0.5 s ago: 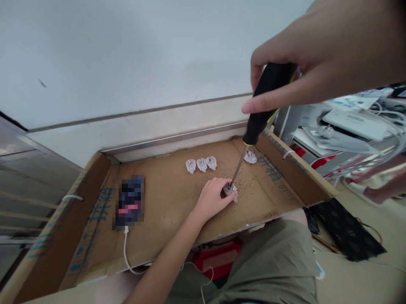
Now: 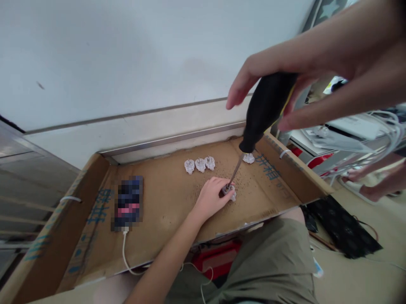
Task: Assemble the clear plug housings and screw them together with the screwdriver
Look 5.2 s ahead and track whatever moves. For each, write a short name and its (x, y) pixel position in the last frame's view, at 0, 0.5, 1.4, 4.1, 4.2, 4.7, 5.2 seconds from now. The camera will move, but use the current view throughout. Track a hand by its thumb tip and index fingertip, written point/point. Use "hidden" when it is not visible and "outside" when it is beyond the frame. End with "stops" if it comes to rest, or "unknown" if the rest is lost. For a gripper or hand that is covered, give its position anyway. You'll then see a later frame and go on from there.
left hand: (233, 192)/(234, 186) (232, 189)/(233, 187) (238, 203)/(234, 182) (238, 202)/(232, 181) (237, 202)/(232, 180) (236, 201)/(230, 175) (237, 202)/(228, 172)

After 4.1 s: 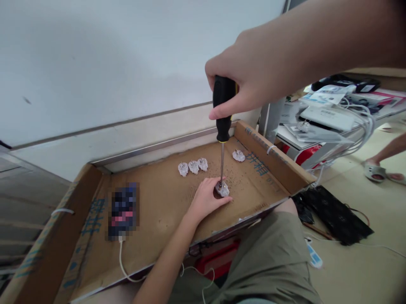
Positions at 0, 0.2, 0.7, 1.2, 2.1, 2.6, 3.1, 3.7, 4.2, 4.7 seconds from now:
black and yellow screwdriver: (223, 128) (219, 131) (224, 131) (225, 131) (229, 132) (227, 126) (237, 131) (221, 142) (232, 139) (232, 133)
left hand: (231, 200)/(224, 180) (231, 200)/(225, 180) (229, 200)/(222, 175) (230, 200)/(220, 172) (226, 193)/(224, 181) (222, 188)/(225, 183) (227, 196)/(223, 182) (223, 189)/(222, 182) stops
right hand: (226, 52)/(240, 89) (215, 87)/(225, 101) (217, 114)/(221, 94) unknown

